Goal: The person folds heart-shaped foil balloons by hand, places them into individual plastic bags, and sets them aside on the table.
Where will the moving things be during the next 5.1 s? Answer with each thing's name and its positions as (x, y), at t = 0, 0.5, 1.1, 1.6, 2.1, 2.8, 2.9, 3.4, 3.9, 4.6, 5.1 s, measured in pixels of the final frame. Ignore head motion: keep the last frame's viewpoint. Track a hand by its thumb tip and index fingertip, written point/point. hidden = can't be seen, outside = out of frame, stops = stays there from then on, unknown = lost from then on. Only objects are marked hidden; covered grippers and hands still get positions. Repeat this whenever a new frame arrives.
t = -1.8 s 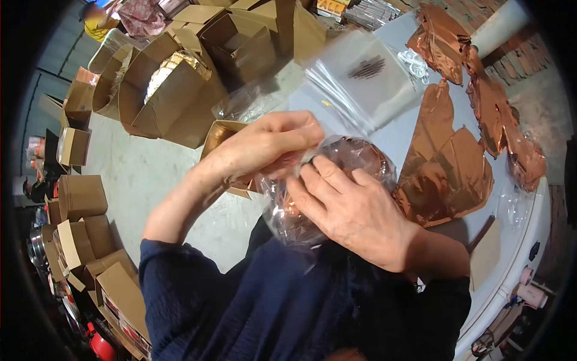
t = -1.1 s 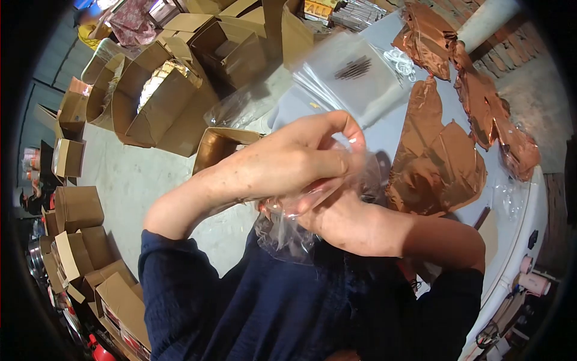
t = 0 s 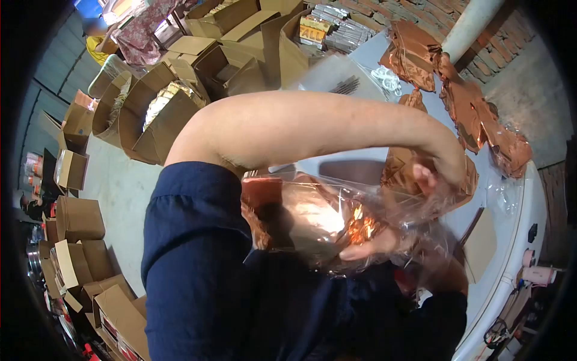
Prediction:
stack of copper foil balloons: (308, 217) (361, 205) (364, 191) (376, 169) (472, 171) (481, 191) (477, 188) (490, 203) (513, 179) (499, 119) (482, 102)
clear plastic bag: (352, 221) (380, 215) (381, 200) (323, 136) (213, 73) (252, 66) (287, 64) hidden hidden hidden hidden
left hand: (454, 191)/(439, 188) (331, 151)/(331, 158) (352, 148)/(351, 143) (266, 81)/(274, 81) (148, 78)/(147, 79) (219, 50)/(201, 35) (272, 35)/(261, 6) (502, 171)/(516, 179) (530, 146)/(533, 147) (520, 84)/(517, 81) (481, 34)/(480, 34)
right hand: (339, 250)/(320, 194) (404, 210)/(381, 198) (371, 198)/(361, 195) (399, 182)/(393, 176) (478, 190)/(474, 170) (491, 199)/(481, 177) (486, 196)/(474, 175) (493, 207)/(486, 187) (517, 192)/(511, 173) (501, 160)/(492, 148) (500, 166)/(493, 156)

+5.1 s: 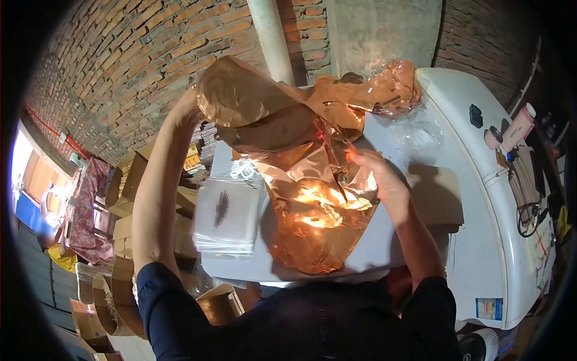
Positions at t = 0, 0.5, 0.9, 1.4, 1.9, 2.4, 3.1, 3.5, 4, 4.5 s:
stack of copper foil balloons: (284, 135) (286, 109) (310, 114) (320, 93) (317, 135) (315, 128) (274, 137) (266, 137) (262, 82) (272, 105)
left hand: (232, 83)/(236, 79) (253, 48)/(258, 44) (272, 47)/(278, 45) (287, 49)/(295, 44) (325, 52)/(319, 60) (289, 153)/(286, 165) (231, 151)/(234, 146) (229, 146)/(230, 150) (211, 82)/(215, 83) (234, 93)/(233, 96)
right hand: (354, 154)/(346, 150) (316, 118)/(323, 75) (361, 73)/(336, 71) (333, 145)/(325, 128) (324, 132)/(316, 130) (314, 142)/(309, 139) (328, 121)/(323, 128) (333, 112)/(323, 117) (306, 59)/(303, 63) (296, 69)/(292, 70)

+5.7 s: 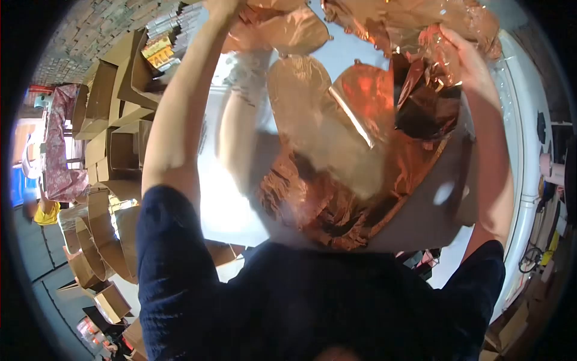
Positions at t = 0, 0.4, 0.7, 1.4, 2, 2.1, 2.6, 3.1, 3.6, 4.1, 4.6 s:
stack of copper foil balloons: (379, 41) outside outside (276, 6) (279, 2) outside outside stops
bagged pack of copper foil balloons: (471, 23) (471, 23) (471, 23) (471, 23) (471, 23) (471, 23) (471, 23) (469, 26) (479, 6) (408, 12) (338, 99)
left hand: outside (283, 132)/(292, 107) (295, 195)/(304, 171) (262, 25)/(249, 1) (277, 21)/(265, 5) (278, 20)/(265, 3) (281, 20)/(269, 0) (300, 31)/(294, 10) (287, 12)/outside outside (264, 115)/(279, 109)
right hand: (440, 25)/(427, 26) outside outside outside outside outside (445, 34)/(449, 23) (449, 34)/(447, 36) unknown

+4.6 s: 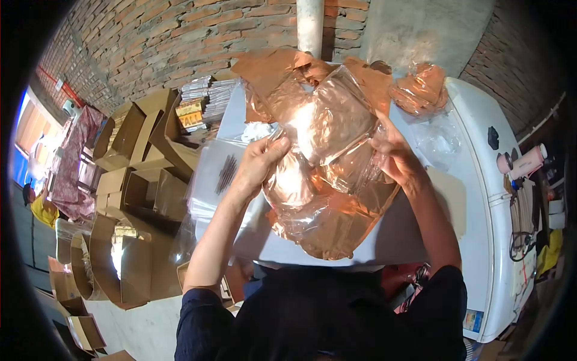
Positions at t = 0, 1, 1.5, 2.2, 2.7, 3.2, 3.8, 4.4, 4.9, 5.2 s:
bagged pack of copper foil balloons: (320, 144) (295, 195) (298, 192) (300, 197) (299, 189) (299, 191) (288, 189) (280, 205) (267, 248) (270, 263)
left hand: (285, 143)/(291, 144) (252, 202)/(261, 186) (267, 202)/(275, 195) (264, 188)/(275, 184) (270, 196)/(276, 185) (268, 196)/(276, 181) (257, 191)/(268, 193) (244, 218)/(244, 230) (235, 268)/(242, 254) (233, 258)/(235, 249)
right hand: (377, 139)/(364, 109) (340, 188)/(337, 148) (343, 186)/(342, 143) (345, 173)/(338, 151) (345, 177)/(340, 144) (347, 179)/(341, 150) (354, 173)/(339, 154) (340, 186)/(337, 184) (321, 240)/(309, 240) (309, 252)/(300, 252)

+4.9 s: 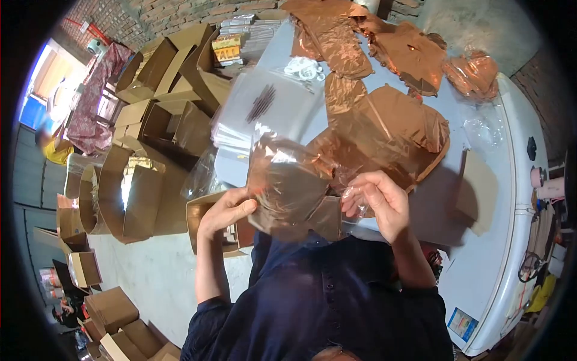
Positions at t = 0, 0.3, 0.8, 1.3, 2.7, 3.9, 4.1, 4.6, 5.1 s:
bagged pack of copper foil balloons: (296, 188) (292, 208) (271, 183) (273, 166) (234, 194) (209, 233) (206, 229) (244, 216) (244, 211)
left hand: (256, 203)/(265, 190) (256, 191)/(260, 181) (219, 156)/(228, 153) (222, 135)/(234, 131) (195, 192)/(205, 180) (181, 197)/(188, 189) (180, 176)/(189, 182) (171, 204)/(204, 185) (203, 173)/(213, 170)
right hand: (369, 184)/(353, 183) (350, 197)/(338, 196) (374, 170)/(371, 161) (323, 166)/(324, 146) (279, 197)/(278, 194) (259, 229)/(256, 205) (250, 234)/(251, 213) (282, 225)/(293, 219) (286, 234)/(297, 225)

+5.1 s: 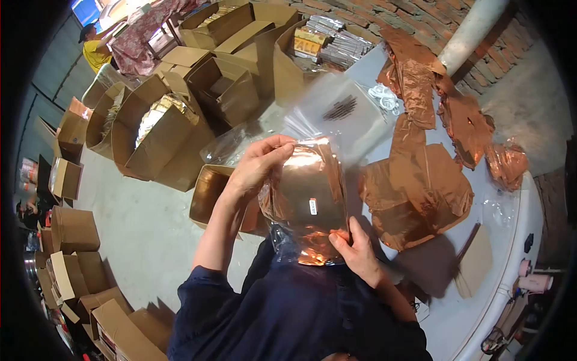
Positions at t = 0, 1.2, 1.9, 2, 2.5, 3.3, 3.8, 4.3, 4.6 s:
bagged pack of copper foil balloons: (307, 200) (364, 217) (364, 221) (358, 219) (350, 222) (337, 215) (340, 227) (336, 240) (333, 244)
left hand: (289, 145)/(295, 148) (375, 197)/(372, 190) (383, 203)/(379, 197) (381, 206)/(378, 202) (376, 211)/(374, 214) (372, 207)/(369, 210) (369, 206)/(366, 204) (375, 224)/(358, 224) (360, 227)/(357, 217)
right hand: (332, 236)/(342, 232) (395, 208)/(402, 202) (389, 217)/(391, 202) (387, 220)/(389, 208) (386, 227)/(387, 219) (374, 232)/(377, 227) (363, 242)/(373, 226) (374, 252)/(373, 243) (370, 256)/(371, 249)

